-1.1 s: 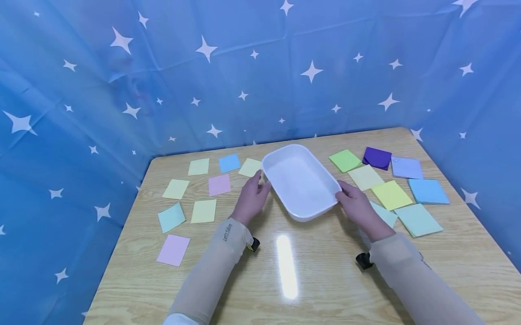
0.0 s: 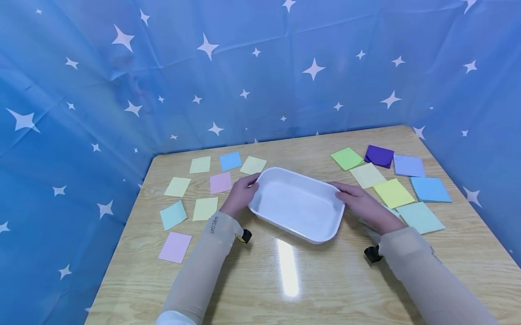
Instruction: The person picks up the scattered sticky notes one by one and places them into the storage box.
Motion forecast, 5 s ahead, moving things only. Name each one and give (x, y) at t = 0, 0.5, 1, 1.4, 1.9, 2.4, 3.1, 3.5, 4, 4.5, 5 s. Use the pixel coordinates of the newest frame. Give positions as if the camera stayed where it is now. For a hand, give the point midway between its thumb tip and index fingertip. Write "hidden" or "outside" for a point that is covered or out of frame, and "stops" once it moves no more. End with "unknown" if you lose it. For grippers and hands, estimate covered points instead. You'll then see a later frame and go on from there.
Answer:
left hand: (266, 178) (261, 182) (256, 189) (256, 195) stops
right hand: (338, 188) (341, 186) (338, 188) (338, 187) (338, 185) (338, 185) (342, 183) (355, 176) (374, 172) (393, 174) (396, 181)

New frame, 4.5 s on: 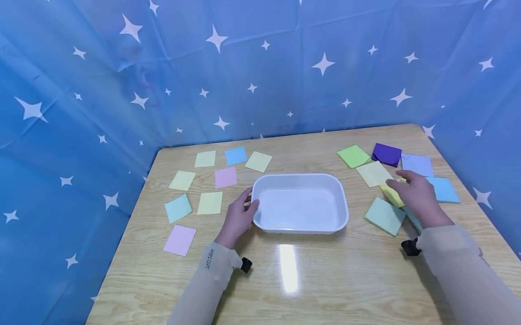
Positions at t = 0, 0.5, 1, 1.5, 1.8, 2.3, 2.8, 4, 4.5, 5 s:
bright yellow sticky note pad: (395, 192) (395, 192) (395, 192) (398, 191) (398, 191) (400, 191) (400, 185) (346, 183) (326, 192) (317, 198)
right hand: (401, 174) (404, 181) (406, 183) (409, 180) (415, 179) (419, 175) (421, 169) (361, 167) (339, 178) (330, 185)

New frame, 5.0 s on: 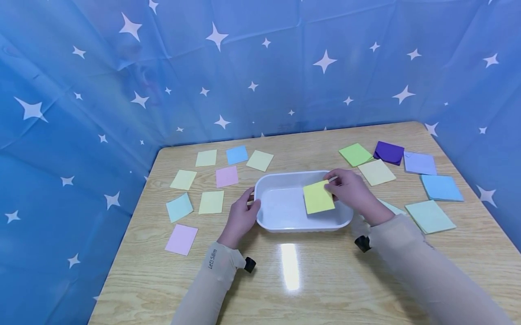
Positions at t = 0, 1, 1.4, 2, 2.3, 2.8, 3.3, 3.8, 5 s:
right hand: (332, 184) (332, 190) (331, 192) (331, 191) (331, 190) (331, 190) (332, 189) (334, 187) (354, 185)

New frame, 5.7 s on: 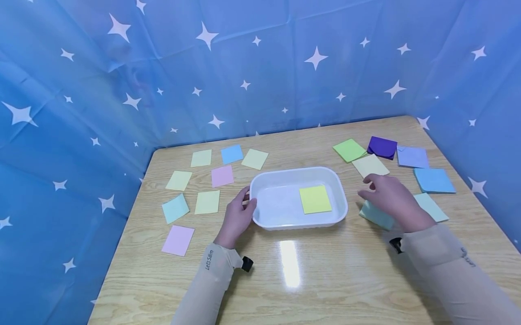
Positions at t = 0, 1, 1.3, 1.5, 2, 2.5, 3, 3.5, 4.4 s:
mint green sticky note pad: (377, 214) (377, 214) (377, 214) (377, 214) (380, 212) (380, 212) (381, 213) (379, 208) (371, 193)
right hand: (369, 189) (377, 200) (378, 201) (379, 203) (380, 205) (379, 198) (383, 193) (384, 186) (384, 171)

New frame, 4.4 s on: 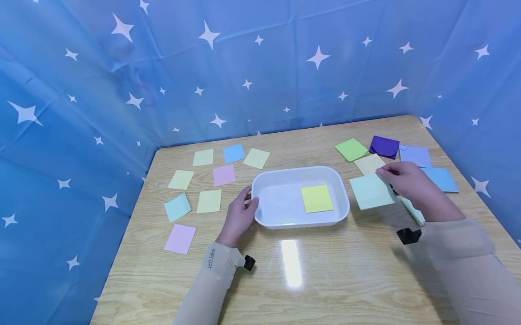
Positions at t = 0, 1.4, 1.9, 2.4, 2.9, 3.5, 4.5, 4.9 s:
mint green sticky note pad: (373, 191) (320, 193) (315, 196) stops
right hand: (386, 170) (331, 178) (327, 182) (331, 186) (327, 184) (327, 188) (329, 179) (329, 180)

